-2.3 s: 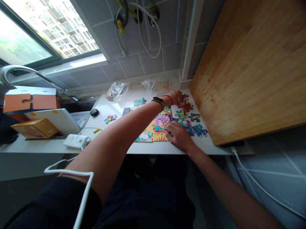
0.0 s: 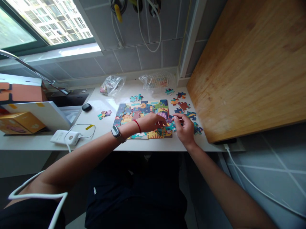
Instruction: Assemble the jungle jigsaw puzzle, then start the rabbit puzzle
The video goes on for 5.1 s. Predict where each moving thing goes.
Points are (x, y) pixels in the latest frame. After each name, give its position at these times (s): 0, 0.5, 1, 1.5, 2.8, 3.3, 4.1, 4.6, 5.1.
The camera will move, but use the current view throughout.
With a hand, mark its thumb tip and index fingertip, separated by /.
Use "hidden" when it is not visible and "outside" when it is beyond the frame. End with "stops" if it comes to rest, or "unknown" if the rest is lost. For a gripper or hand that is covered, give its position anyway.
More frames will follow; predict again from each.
left hand: (160, 127)/(166, 127) (160, 139)/(164, 137) (164, 146)/(169, 139) (167, 148)/(172, 140) (167, 151)/(170, 139) (166, 150)/(167, 135) (152, 121)/(151, 114) (150, 120)/(151, 116) (150, 119)/(150, 117)
right hand: (175, 116)/(172, 116) (175, 116)/(172, 116) (176, 116)/(173, 116) (173, 118)/(169, 118) (182, 116)/(178, 112) (194, 118)/(186, 113) (196, 118)/(190, 114) (197, 118)/(193, 115) (196, 124)/(193, 116)

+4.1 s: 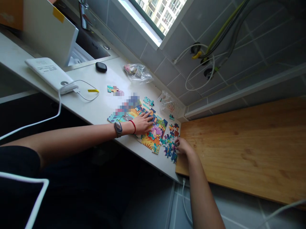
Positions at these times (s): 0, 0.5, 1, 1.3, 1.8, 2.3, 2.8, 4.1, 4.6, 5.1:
blue-green jigsaw piece: hidden hidden (174, 146) (176, 144) (174, 142) (174, 127) (157, 113) stops
left hand: (152, 130)/(153, 124) (151, 129)/(151, 125) (152, 129)/(151, 126) (151, 128)/(151, 126) (151, 128)/(151, 125) (152, 127)/(150, 124) (150, 108)/(152, 110) (151, 114)/(151, 115) stops
right hand: (176, 150)/(174, 144) (177, 150)/(175, 146) (174, 153)/(175, 147) (175, 149)/(173, 142) (173, 149)/(173, 142) (172, 129)/(172, 126) (159, 113)/(159, 113) stops

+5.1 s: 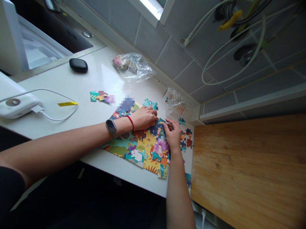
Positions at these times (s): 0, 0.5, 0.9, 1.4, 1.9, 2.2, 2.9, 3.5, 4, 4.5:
dark blue jigsaw piece: hidden hidden hidden (178, 174) (179, 172) (178, 171) (191, 173) (171, 126) (178, 125) (169, 126)
left hand: (154, 122)/(155, 122) (157, 128)/(158, 122) (154, 127)/(156, 125) (156, 129)/(158, 124) (157, 139)/(161, 134) (157, 138)/(160, 133) (158, 136)/(160, 131) (159, 134)/(160, 130) stops
right hand: (164, 122)/(164, 119) (164, 125)/(165, 120) (190, 125)/(188, 122) (183, 161)/(183, 153) (173, 175)/(180, 169) (174, 175)/(182, 170) (189, 173)/(190, 179) (174, 128)/(173, 127) (179, 125)/(179, 123) (172, 124)/(171, 125)

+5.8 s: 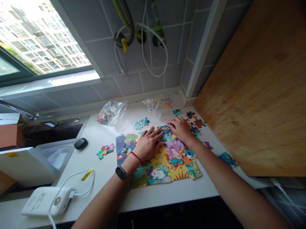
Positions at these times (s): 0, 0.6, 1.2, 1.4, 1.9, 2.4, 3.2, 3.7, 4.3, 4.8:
pink peacock jigsaw section: (175, 150) (175, 150) (175, 150) (174, 150) (177, 147) (178, 141) (175, 141) stops
right hand: (167, 124)/(165, 124) (166, 124)/(165, 122) (177, 155)/(171, 147) (173, 166)/(166, 149) (174, 164)/(168, 140) (177, 155)/(173, 135) (174, 152)/(172, 135) (173, 151)/(169, 135) (174, 150)/(171, 134) (183, 142)/(181, 140)

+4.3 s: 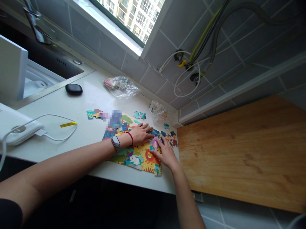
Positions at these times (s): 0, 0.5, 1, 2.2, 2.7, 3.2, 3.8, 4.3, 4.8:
left hand: (151, 141)/(154, 137) (150, 141)/(153, 135) (150, 140)/(151, 136) (141, 124)/(150, 120) (142, 123)/(150, 123) (141, 121)/(150, 121) (139, 143)/(143, 134) (139, 139)/(143, 135) (140, 139)/(144, 137)
right hand: (152, 150)/(156, 138) (163, 149)/(161, 146) (166, 149)/(163, 149) (166, 149)/(164, 150) (166, 149)/(164, 150) (162, 146)/(160, 146) (167, 132)/(158, 137) (169, 131)/(158, 136) (171, 132)/(159, 135)

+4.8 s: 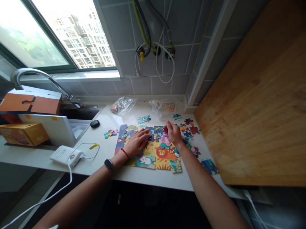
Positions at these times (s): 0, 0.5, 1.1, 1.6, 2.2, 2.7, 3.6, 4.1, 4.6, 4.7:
right hand: (168, 120)/(164, 129) (183, 116)/(176, 125) (167, 120)/(165, 126) (157, 122)/(156, 126) (157, 122)/(157, 125) (155, 123)/(156, 126) (162, 120)/(157, 119) (161, 131)/(159, 127) stops

